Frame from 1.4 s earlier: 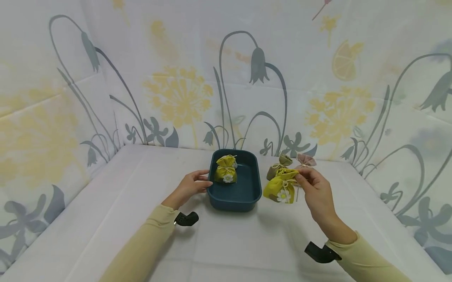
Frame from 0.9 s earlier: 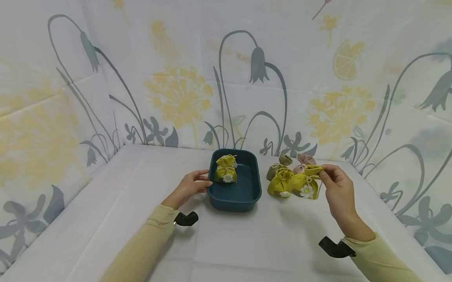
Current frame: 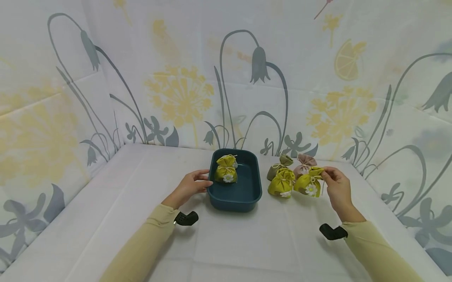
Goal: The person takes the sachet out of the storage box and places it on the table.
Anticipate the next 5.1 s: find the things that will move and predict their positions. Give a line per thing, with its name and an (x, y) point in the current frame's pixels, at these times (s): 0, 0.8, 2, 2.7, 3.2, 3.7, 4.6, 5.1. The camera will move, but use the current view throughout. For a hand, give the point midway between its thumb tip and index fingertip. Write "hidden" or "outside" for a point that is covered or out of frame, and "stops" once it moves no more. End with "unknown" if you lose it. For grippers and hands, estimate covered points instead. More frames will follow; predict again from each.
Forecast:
right hand: (322, 170) (319, 172) (310, 171) (291, 167) (279, 163) (266, 158) (239, 152) (234, 159)

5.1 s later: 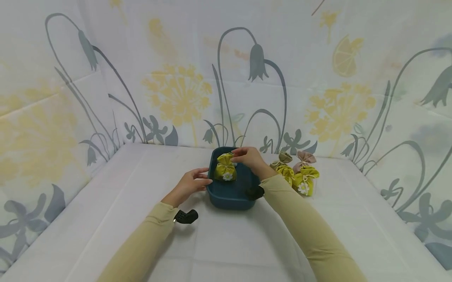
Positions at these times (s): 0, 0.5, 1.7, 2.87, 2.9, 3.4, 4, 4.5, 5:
yellow-green sachet with white flower: (225, 168) (224, 171) (230, 179) (274, 184) (275, 184) (283, 190) (284, 196) stops
right hand: (233, 157) (229, 161) (238, 163) (285, 170) (286, 170) (296, 176) (296, 180) (298, 177) (299, 172)

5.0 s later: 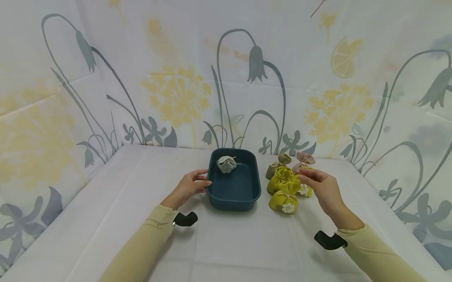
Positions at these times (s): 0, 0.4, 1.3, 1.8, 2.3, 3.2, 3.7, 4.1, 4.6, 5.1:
right hand: (299, 173) (290, 169) (271, 164) (258, 160) (244, 153) (233, 154) (231, 162) stops

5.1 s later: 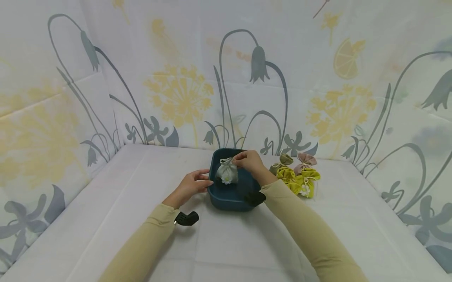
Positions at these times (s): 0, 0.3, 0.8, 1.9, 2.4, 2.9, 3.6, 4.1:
pale grey-green sachet: (227, 172) (227, 175) (231, 180) (263, 198) (287, 203) (307, 207) (320, 204) (311, 199)
right hand: (235, 160) (235, 163) (241, 167) (278, 186) (301, 191) (320, 194) (331, 191) (321, 186)

